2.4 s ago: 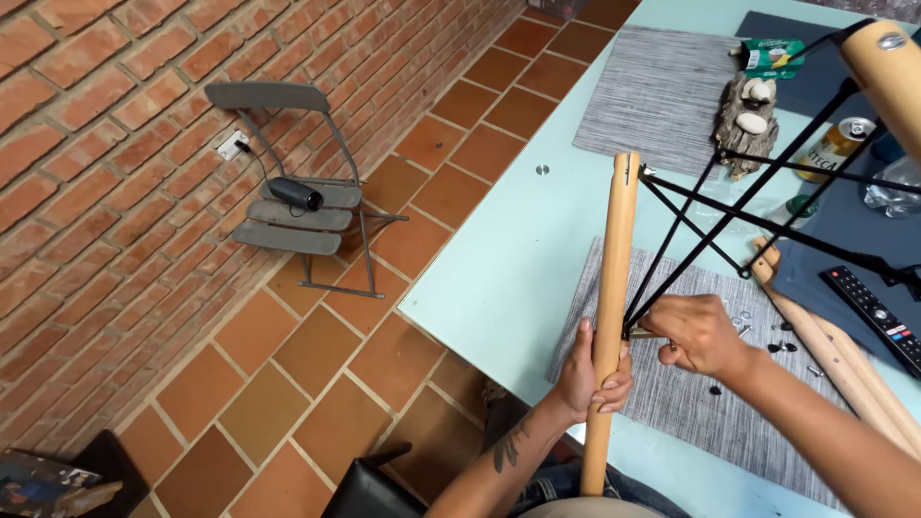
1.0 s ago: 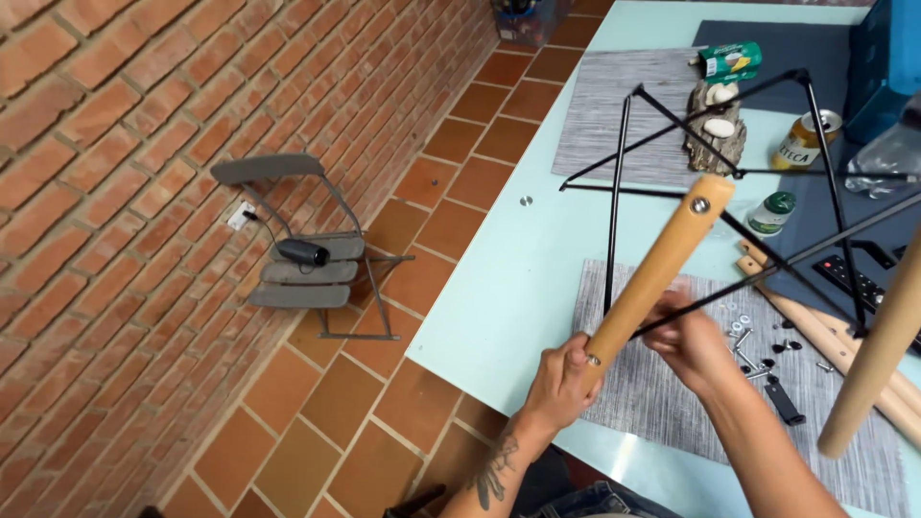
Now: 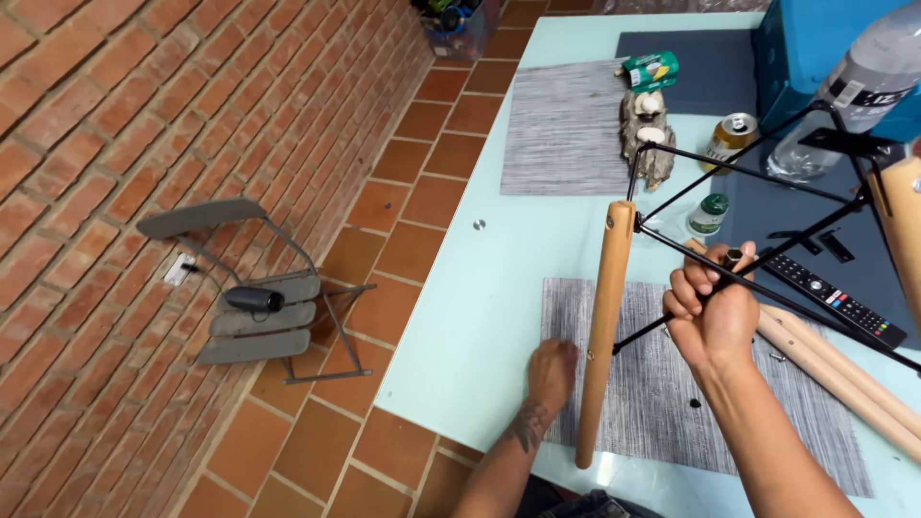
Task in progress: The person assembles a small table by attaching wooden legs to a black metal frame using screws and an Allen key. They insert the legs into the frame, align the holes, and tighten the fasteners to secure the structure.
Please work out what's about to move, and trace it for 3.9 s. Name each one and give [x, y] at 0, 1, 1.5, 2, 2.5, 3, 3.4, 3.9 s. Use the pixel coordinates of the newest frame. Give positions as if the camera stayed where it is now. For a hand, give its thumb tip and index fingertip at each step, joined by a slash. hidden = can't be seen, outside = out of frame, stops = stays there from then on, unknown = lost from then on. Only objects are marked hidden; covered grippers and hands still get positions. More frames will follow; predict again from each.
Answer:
black metal frame with two wooden legs attached: [748, 245] [703, 251] [638, 295] [665, 307] [673, 307] [672, 312] [663, 300] [657, 304]
small brass socket wrench: [731, 259] [678, 318] [661, 338] [573, 296] [575, 298] [578, 304] stops
left hand: [566, 347]/[568, 365] [501, 213]/[538, 242] [447, 251]/[496, 270] [480, 261]/[522, 274] [495, 271]/[534, 284] [499, 277]/[536, 289] [501, 276]/[535, 290] [491, 283]/[530, 296]
right hand: [749, 241]/[717, 272] [665, 290]/[644, 304] [677, 336]/[656, 325] [579, 302]/[589, 295] [573, 287]/[593, 319] [573, 299]/[603, 318] [576, 299]/[598, 309] [591, 316]/[608, 329]

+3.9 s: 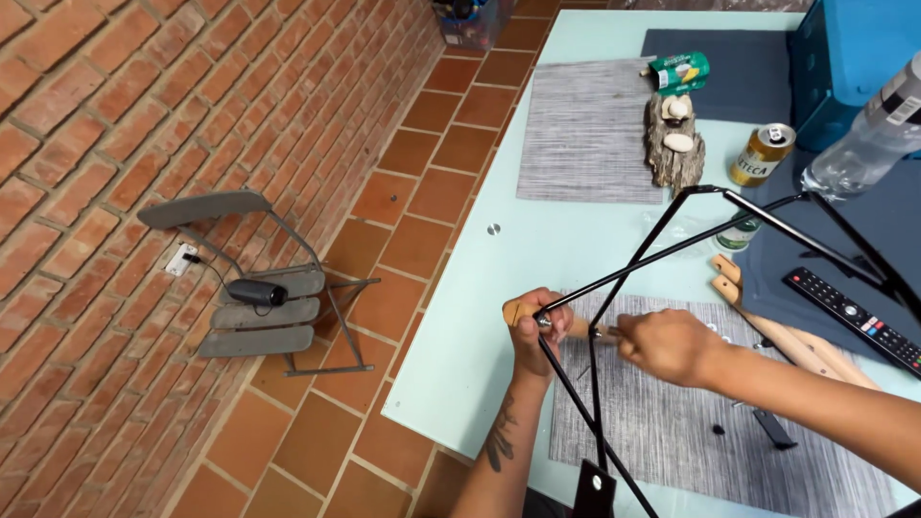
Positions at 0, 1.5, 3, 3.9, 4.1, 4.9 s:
black metal frame with two wooden legs attached: [712, 353] [710, 347] [715, 307] [686, 289] [667, 292] [675, 284]
silver Allen key: [583, 373] [583, 373] hidden [577, 290] [586, 285] [587, 275]
left hand: [522, 315]/[561, 327] [519, 320]/[558, 330] [585, 357]/[587, 361] [570, 295]/[566, 286] [576, 284]/[575, 278] [577, 273]/[576, 265]
right hand: [620, 344]/[638, 358] [608, 346]/[623, 353] [622, 318]/[650, 340] [636, 289]/[660, 309] [620, 288]/[648, 320] [629, 284]/[652, 303]

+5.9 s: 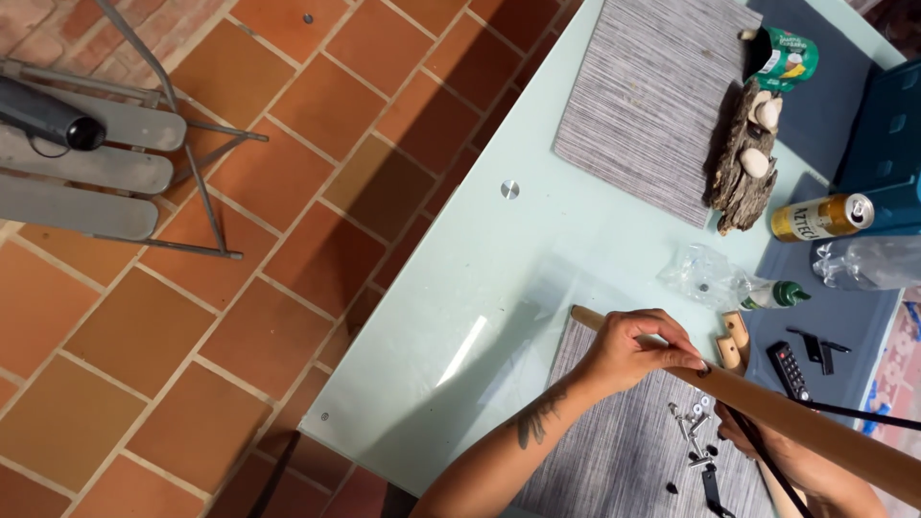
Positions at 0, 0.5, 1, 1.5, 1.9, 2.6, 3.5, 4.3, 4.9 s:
black metal frame with two wooden legs attached: [813, 439] [809, 440] [802, 436] [801, 437] [798, 446] [871, 502] outside outside outside
left hand: [696, 368]/[693, 354] [706, 356]/[692, 349] [712, 354]/[697, 351] [709, 347]/[685, 382] [716, 345]/[717, 344] [714, 355]/[697, 370] [692, 410]/[687, 426] [664, 417]/[663, 439] [672, 444]/[669, 453]
right hand: [754, 396]/[722, 398] [749, 384]/[708, 402] [753, 402]/[725, 396] [743, 396]/[720, 416] [704, 436]/[714, 413] [701, 374]/[712, 400] [723, 425]/[706, 435] [676, 455]/[684, 472] [674, 467]/[687, 488]

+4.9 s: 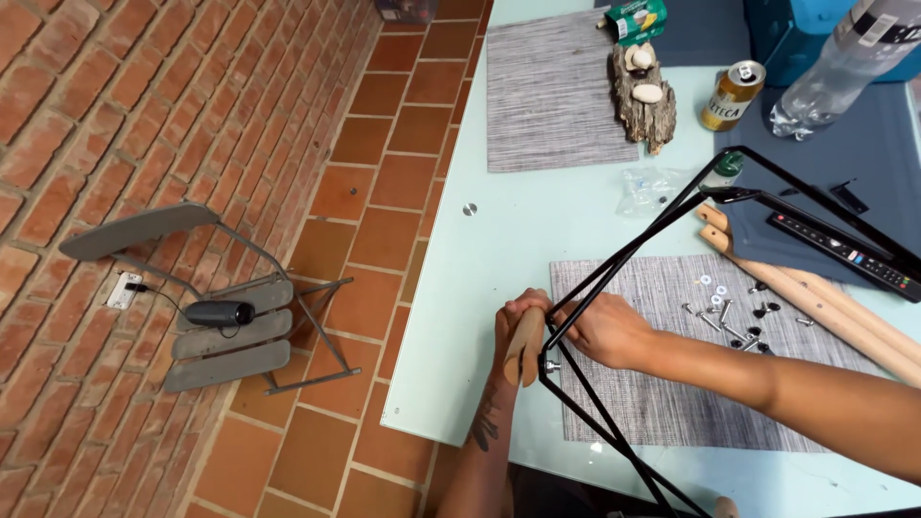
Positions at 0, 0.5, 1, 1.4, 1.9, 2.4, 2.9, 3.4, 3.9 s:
black metal frame with two wooden legs attached: [712, 331] [711, 336] [704, 330] [702, 324] [704, 326] [700, 322] [701, 315] [700, 319] [716, 322]
right hand: [561, 323]/[582, 334] [550, 314]/[572, 324] [565, 343]/[587, 335] [564, 330]/[578, 328] [562, 333]/[576, 333] [552, 339]/[570, 325] [558, 286]/[569, 324] [548, 309]/[584, 325] [561, 304]/[576, 326]

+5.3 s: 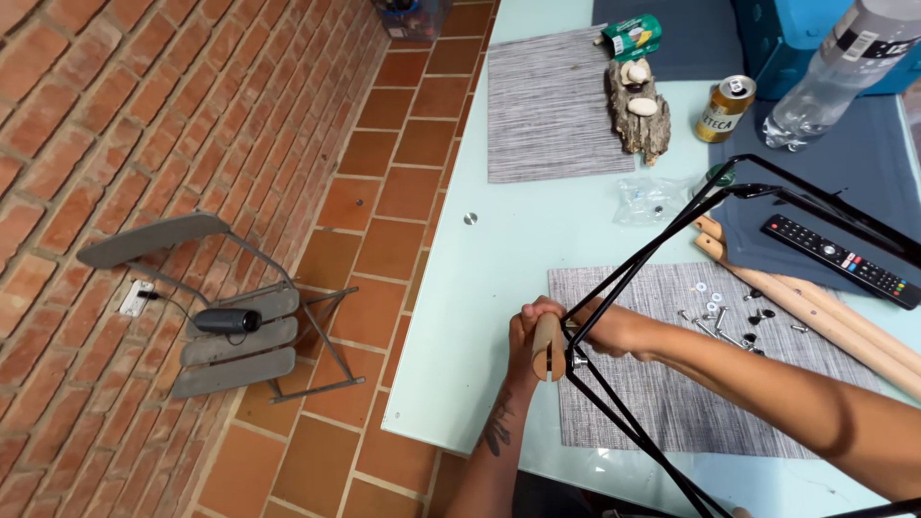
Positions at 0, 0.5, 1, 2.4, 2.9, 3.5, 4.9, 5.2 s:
black metal frame with two wooden legs attached: [727, 331] [708, 336] [704, 325] [717, 324] [712, 336] [727, 324] [538, 255] [532, 257]
small brass socket wrench: hidden hidden [569, 325] hidden [788, 441] hidden hidden [688, 367]
left hand: [526, 304]/[563, 320] [518, 310]/[556, 324] [522, 304]/[553, 325] [524, 302]/[560, 332] [512, 308]/[532, 316] [492, 308]/[516, 323] [438, 274]/[415, 296] [424, 281]/[399, 289]
right hand: [573, 314]/[579, 341] [567, 326]/[592, 332] [565, 324]/[586, 331] [564, 311]/[596, 339] [804, 407]/[764, 430] [913, 419]/[839, 454] [740, 362]/[744, 355] [667, 384]/[687, 351]

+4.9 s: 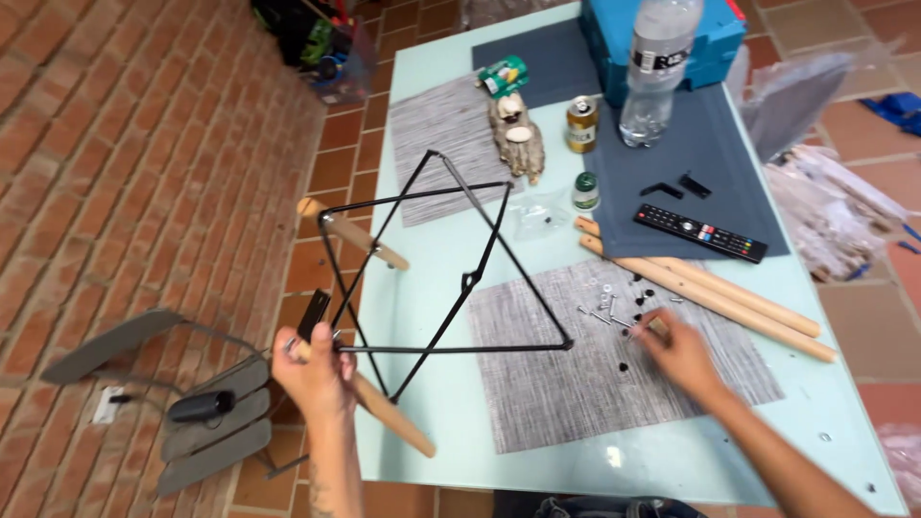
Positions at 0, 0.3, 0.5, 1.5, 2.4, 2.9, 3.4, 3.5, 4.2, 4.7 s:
black metal frame with two wooden legs attached: [424, 281] [425, 283] [426, 288] [485, 310] stops
silver Allen key: hidden hidden hidden hidden hidden [602, 388] [624, 380] stops
loose tapered wooden leg: [705, 298] [705, 298] [705, 298] [705, 298] [705, 298] [705, 298] [709, 302] [719, 299] [644, 389] outside
left hand: [320, 320]/[305, 344] [315, 329]/[297, 341] [316, 327]/[300, 336] [485, 353]/[436, 362] [500, 415]/[508, 422] [596, 389]/[598, 391] [617, 393]/[605, 375] [626, 389]/[614, 378] [558, 363]/[558, 376] outside
right hand: [634, 332]/[639, 325] [590, 368]/[602, 333] [591, 370]/[594, 323] [550, 352]/[553, 300] [591, 388]/[576, 376] [712, 323]/[717, 297] [746, 326]/[749, 316] [764, 333]/[771, 322] [718, 402]/[712, 381] [762, 300]/[775, 277]

